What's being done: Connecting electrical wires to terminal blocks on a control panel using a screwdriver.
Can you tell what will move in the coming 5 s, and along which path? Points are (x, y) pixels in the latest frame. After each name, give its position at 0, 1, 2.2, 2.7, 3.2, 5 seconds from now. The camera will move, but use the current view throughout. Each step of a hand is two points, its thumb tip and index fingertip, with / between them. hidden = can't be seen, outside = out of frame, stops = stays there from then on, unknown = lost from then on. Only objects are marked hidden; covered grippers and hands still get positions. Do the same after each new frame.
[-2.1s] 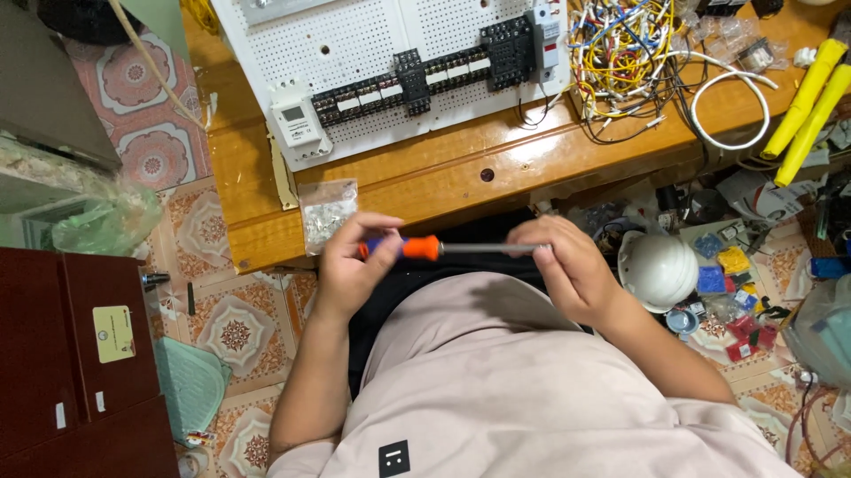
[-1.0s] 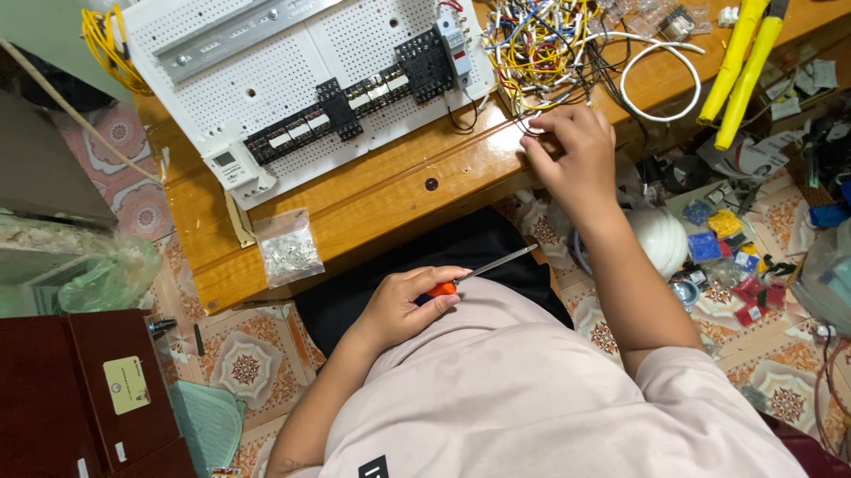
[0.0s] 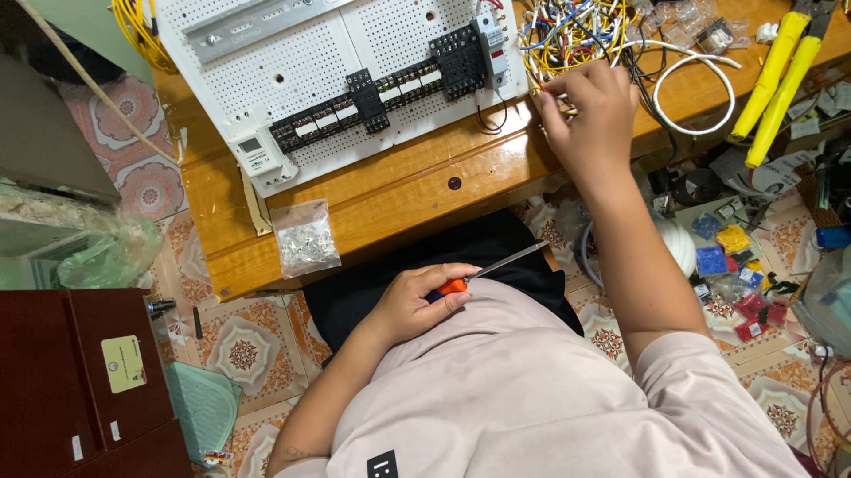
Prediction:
orange and blue screwdriver: (467, 279) (391, 218) (442, 93) (469, 85) (482, 67) hidden
short yellow wire with white ends: (548, 96) (482, 151) (471, 127) (470, 124) hidden hidden
left hand: (466, 298)/(477, 273) (394, 250)/(379, 222) (422, 108)/(421, 81) (459, 99)/(478, 59) (475, 76)/(502, 33) (547, 12)/outside
right hand: (544, 95)/(549, 96) (496, 144)/(492, 145) (483, 121)/(483, 122) stops

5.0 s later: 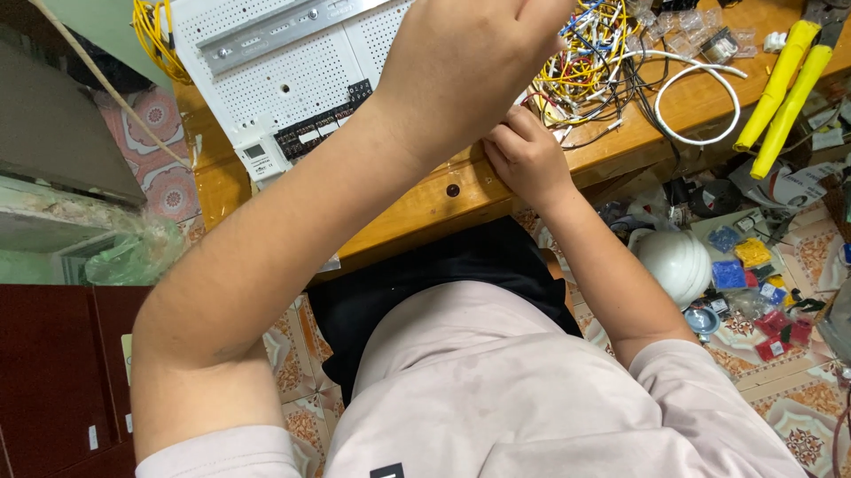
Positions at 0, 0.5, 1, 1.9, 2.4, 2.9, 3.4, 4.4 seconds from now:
orange and blue screwdriver: hidden hidden hidden hidden hidden hidden (508, 53) (386, 202)
left hand: (537, 30)/(544, 2) (553, 48)/(511, 8) (512, 39)/outside (526, 26)/(501, 14) (488, 56)/outside (512, 35)/outside (550, 55)/outside (335, 198)/(333, 197)

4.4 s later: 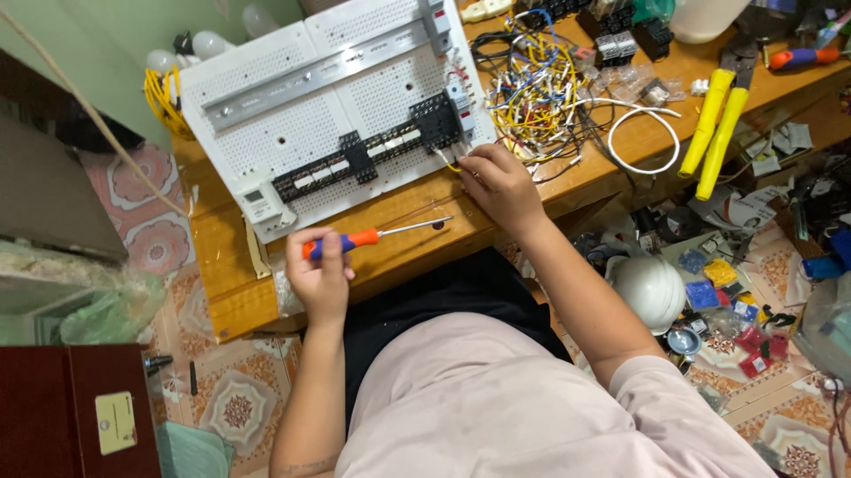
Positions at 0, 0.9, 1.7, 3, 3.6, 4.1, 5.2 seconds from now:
orange and blue screwdriver: (376, 235) (390, 231) (392, 231) (392, 233) (393, 233) (394, 228) (433, 111)
left hand: (329, 233)/(327, 233) (351, 231)/(345, 231) (352, 233)/(346, 233) (354, 234)/(347, 233) (354, 234)/(349, 233) (359, 233)/(340, 220) (448, 114)/(425, 73)

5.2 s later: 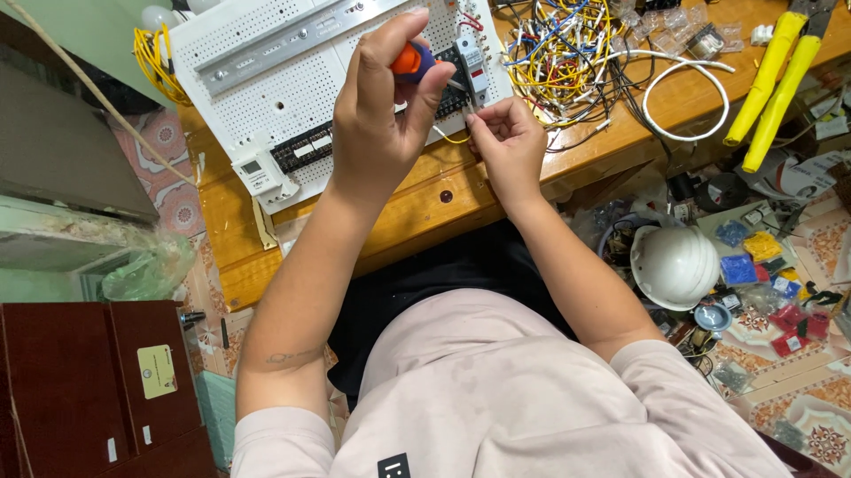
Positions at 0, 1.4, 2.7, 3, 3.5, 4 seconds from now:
orange and blue screwdriver: (428, 70) (476, 40) (471, 60) (469, 54) (466, 44) (463, 33)
left hand: (447, 73)/(418, 24) (510, 87)/(533, 25) (489, 55)/outside (539, 62)/(482, 34) (512, 85)/(519, 15) (511, 45)/outside
right hand: (471, 115)/(481, 122) (474, 121)/(489, 134) (472, 114)/(498, 103) (476, 115)/(507, 92) (478, 110)/(506, 100) (473, 115)/(501, 102)

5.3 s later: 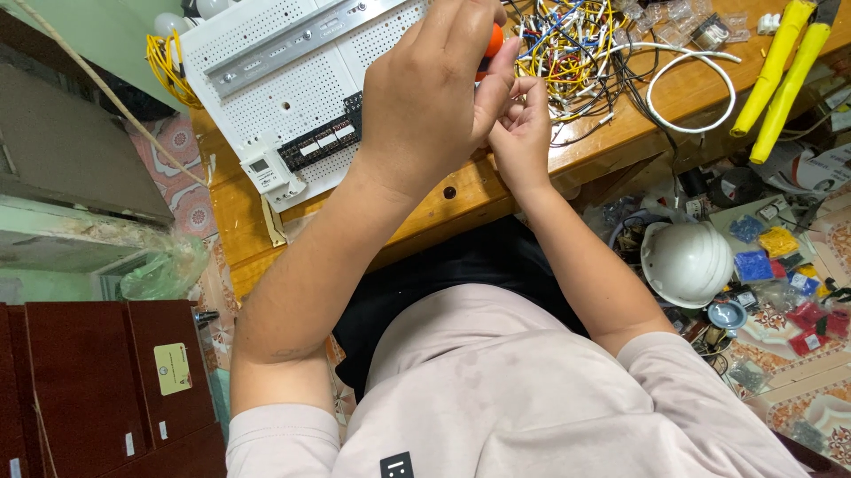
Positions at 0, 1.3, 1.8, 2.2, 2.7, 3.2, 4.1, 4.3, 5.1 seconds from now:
orange and blue screwdriver: (488, 50) hidden hidden hidden (494, 43) (492, 36) (520, 50) (505, 41) (478, 93)
left hand: (512, 45)/(497, 14) (502, 32)/outside (527, 6)/(487, 15) (509, 29)/(503, 2) (520, 52)/outside (501, 32)/outside (492, 47)/(529, 52) (477, 63)/(525, 45) (496, 102)/(530, 90)
right hand: (478, 111)/(508, 103) (482, 110)/(513, 87) (473, 97)/(500, 74) (476, 100)/(502, 75) (476, 100)/(504, 77) (477, 98)/(501, 73) (475, 101)/(512, 51) (476, 103)/(503, 57) (476, 116)/(490, 84)

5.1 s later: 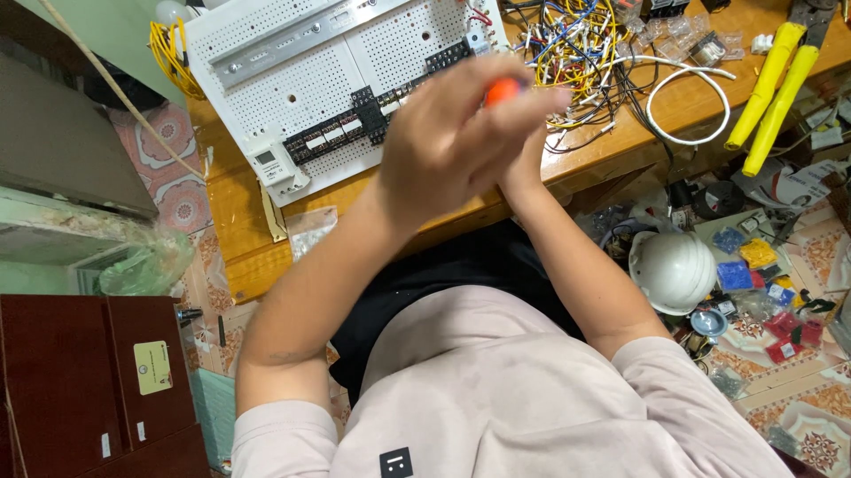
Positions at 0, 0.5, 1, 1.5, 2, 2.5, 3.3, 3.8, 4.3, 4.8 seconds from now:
orange and blue screwdriver: (500, 93) (444, 452) hidden hidden hidden hidden hidden hidden hidden hidden
left hand: (515, 103)/(554, 92) (421, 460)/(515, 462) (397, 452)/(471, 457) (382, 463)/(464, 461) (360, 468)/(451, 466) (366, 470)/(458, 467) (367, 471)/(462, 474) (364, 463)/(461, 468) (364, 475)/(464, 477) (358, 462)/(461, 469)
right hand: (480, 119)/(495, 89) (476, 123)/(493, 92) (473, 126)/(494, 96) (473, 125)/(494, 96) (474, 126)/(494, 95) (476, 124)/(495, 94) (474, 123)/(493, 108) (474, 124)/(491, 111) (474, 124)/(487, 115) (481, 132)/(470, 130)

